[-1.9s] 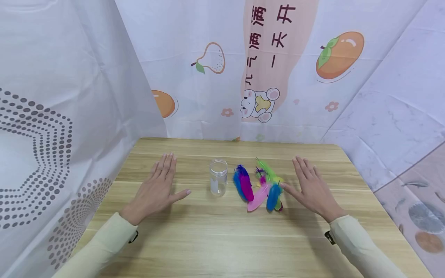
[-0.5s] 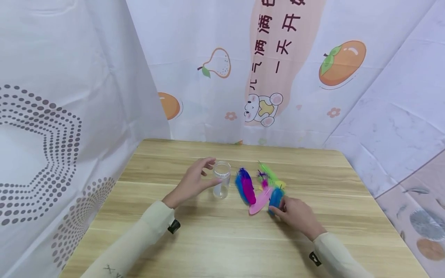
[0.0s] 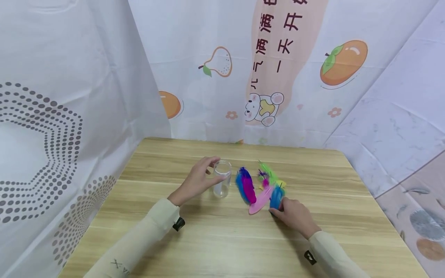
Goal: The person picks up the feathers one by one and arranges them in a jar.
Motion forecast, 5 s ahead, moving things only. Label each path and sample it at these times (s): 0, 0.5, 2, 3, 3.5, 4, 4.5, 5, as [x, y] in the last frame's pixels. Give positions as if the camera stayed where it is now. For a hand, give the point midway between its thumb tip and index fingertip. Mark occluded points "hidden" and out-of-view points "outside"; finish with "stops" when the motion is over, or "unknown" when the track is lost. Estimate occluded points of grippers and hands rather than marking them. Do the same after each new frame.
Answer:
light blue feather: [277, 198] [279, 197] [284, 190] [286, 176] [281, 176] [275, 171] [270, 168] [263, 163]
right hand: [276, 215] [282, 215] [298, 194] [301, 179] [295, 175] [291, 170] [285, 166] [278, 160]

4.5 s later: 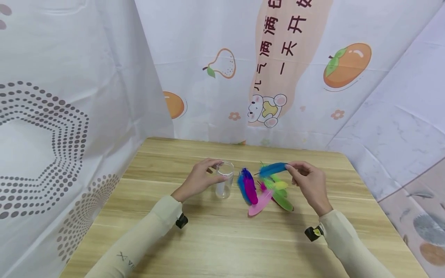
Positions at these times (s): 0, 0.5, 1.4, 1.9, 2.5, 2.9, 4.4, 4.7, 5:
light blue feather: [272, 169] [265, 164] [253, 155] [243, 155] [230, 163] [228, 165] [228, 181] stops
right hand: [287, 167] [280, 162] [268, 152] [257, 151] [241, 156] [236, 159] [231, 164] [238, 167] [244, 171]

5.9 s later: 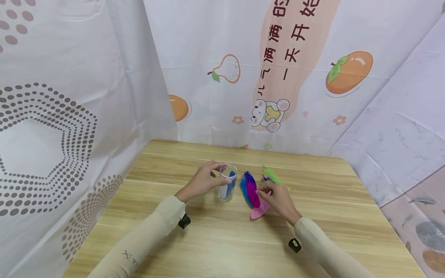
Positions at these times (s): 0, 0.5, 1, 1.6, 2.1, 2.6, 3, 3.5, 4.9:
magenta feather: [253, 194] [252, 193] [253, 192] [250, 190] [254, 186] [253, 179] [253, 176] [253, 172] [256, 157]
right hand: [256, 194] [256, 204] [257, 212] [264, 199] [268, 192] [268, 185] [268, 181] [269, 176] [272, 159]

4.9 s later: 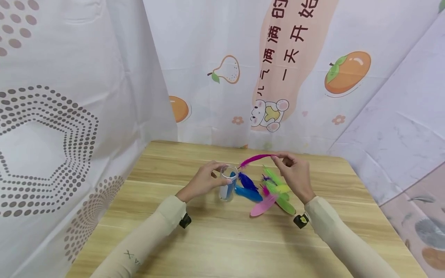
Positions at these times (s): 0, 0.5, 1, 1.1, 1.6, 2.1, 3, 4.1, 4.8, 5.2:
magenta feather: [256, 158] [253, 156] [247, 157] [245, 159] [237, 165] [232, 168] [228, 176] [231, 184] stops
right hand: [272, 159] [271, 155] [264, 157] [261, 158] [250, 161] [241, 164] [231, 168] [245, 175] [256, 193] [258, 197]

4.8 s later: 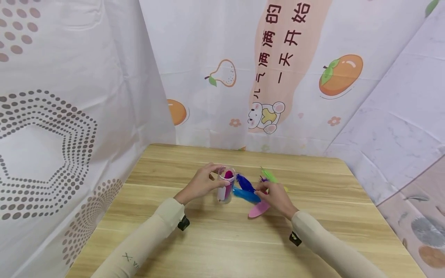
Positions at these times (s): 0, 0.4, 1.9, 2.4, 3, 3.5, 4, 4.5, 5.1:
light blue feather: [246, 195] [246, 196] [251, 189] [252, 185] [256, 180] [259, 175] [258, 169] [256, 161] [252, 158]
right hand: [254, 195] [256, 198] [264, 194] [266, 187] [272, 183] [274, 177] [275, 171] [275, 163] [270, 159]

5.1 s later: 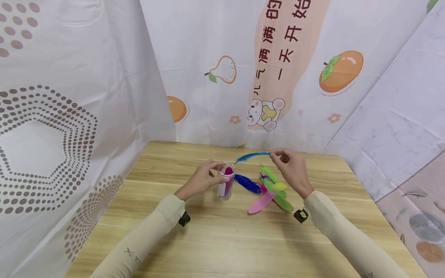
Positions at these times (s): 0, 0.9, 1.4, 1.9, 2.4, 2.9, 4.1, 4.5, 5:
light blue feather: [252, 154] [237, 160] [233, 163] [228, 166] [224, 167] [224, 169] stops
right hand: [270, 156] [253, 159] [245, 160] [235, 162] [229, 163] [226, 164] [237, 166] [246, 172] [253, 183]

